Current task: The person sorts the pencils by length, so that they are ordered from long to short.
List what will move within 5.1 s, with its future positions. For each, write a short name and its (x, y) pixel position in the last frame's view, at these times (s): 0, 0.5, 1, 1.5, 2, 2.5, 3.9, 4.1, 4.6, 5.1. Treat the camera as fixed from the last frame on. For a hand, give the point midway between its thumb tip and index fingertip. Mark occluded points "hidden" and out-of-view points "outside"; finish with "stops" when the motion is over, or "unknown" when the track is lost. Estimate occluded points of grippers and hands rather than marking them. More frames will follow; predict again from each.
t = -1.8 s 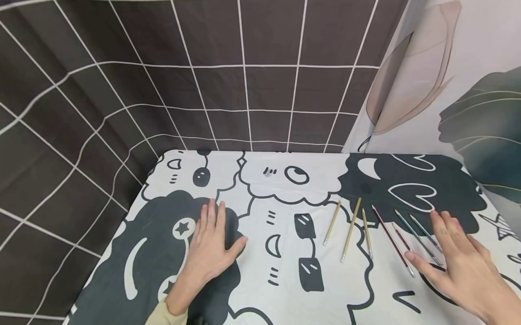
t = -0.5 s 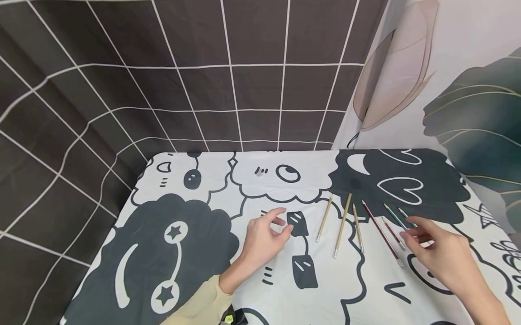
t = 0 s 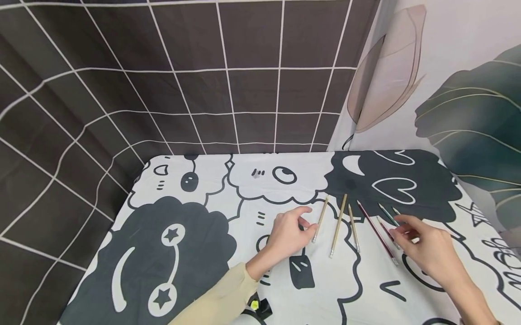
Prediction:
left hand: (318, 218) (329, 217) (339, 216) (342, 218) (345, 217) (346, 218) (345, 222) (344, 224) stops
right hand: (400, 229) (397, 227) (391, 226) (390, 224) (387, 224) (386, 223) (378, 223) stops

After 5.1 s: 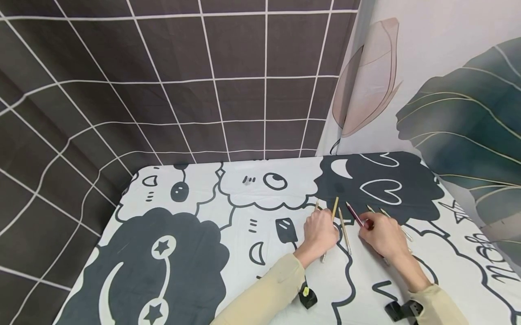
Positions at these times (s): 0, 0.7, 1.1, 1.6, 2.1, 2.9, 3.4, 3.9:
long yellow pencil: (331, 226) (330, 227) (326, 226) (326, 227) (317, 224) (279, 218) (263, 223) (250, 224)
long red pencil: (366, 233) (368, 232) (365, 232) (363, 230) (359, 231) (335, 228) (319, 231) (305, 230)
left hand: (336, 230) (335, 222) (332, 224) (334, 225) (323, 221) (282, 216) (266, 219) (253, 221)
right hand: (369, 226) (370, 223) (367, 223) (366, 222) (362, 221) (337, 219) (320, 220) (308, 220)

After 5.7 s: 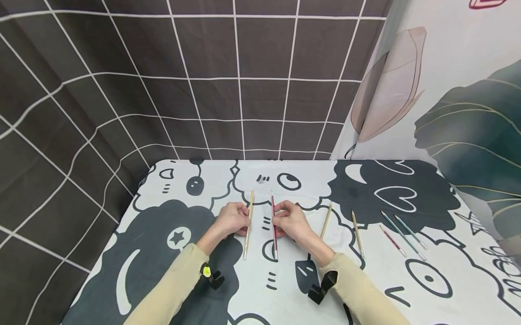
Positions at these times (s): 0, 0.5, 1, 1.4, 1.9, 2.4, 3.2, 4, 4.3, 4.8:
long red pencil: (274, 227) (269, 228) (268, 228) (265, 227) (262, 228) stops
right hand: (277, 218) (273, 221) (272, 221) (268, 221) (267, 221) stops

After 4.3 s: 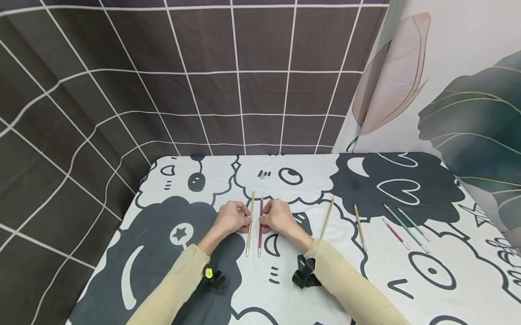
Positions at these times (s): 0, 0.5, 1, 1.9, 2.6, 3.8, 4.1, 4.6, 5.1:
left hand: (252, 219) (252, 219) (252, 219) (264, 211) (289, 210) (313, 213) (316, 214) (325, 213) (329, 215)
right hand: (265, 218) (265, 218) (266, 218) (285, 214) (319, 213) (373, 216) (379, 217) (387, 217) (392, 218)

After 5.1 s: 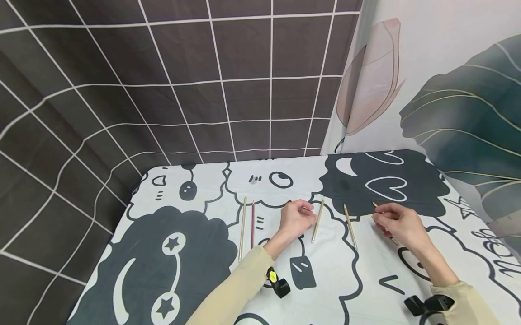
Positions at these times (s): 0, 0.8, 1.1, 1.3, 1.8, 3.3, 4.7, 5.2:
right hand: (380, 215) (395, 212) (398, 213) (399, 212) (401, 212) (395, 216) stops

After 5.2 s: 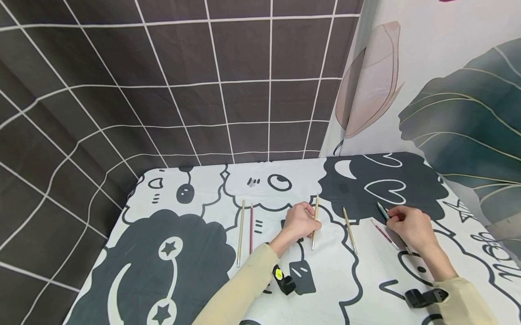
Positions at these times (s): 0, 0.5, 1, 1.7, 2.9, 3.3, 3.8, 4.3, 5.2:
shorter yellow pencil: (315, 222) (316, 221) (314, 221) (305, 219) (284, 223) (280, 224) (276, 225) (273, 227) (267, 230)
long green pencil: (394, 227) (391, 227) (383, 227) (372, 229) (356, 225) (348, 225) (335, 229) (324, 229) (310, 229)
left hand: (320, 223) (321, 221) (318, 221) (309, 219) (288, 221) (284, 222) (280, 224) (276, 227) (270, 230)
right hand: (396, 221) (394, 219) (386, 217) (374, 218) (359, 216) (350, 216) (338, 220) (327, 220) (315, 221)

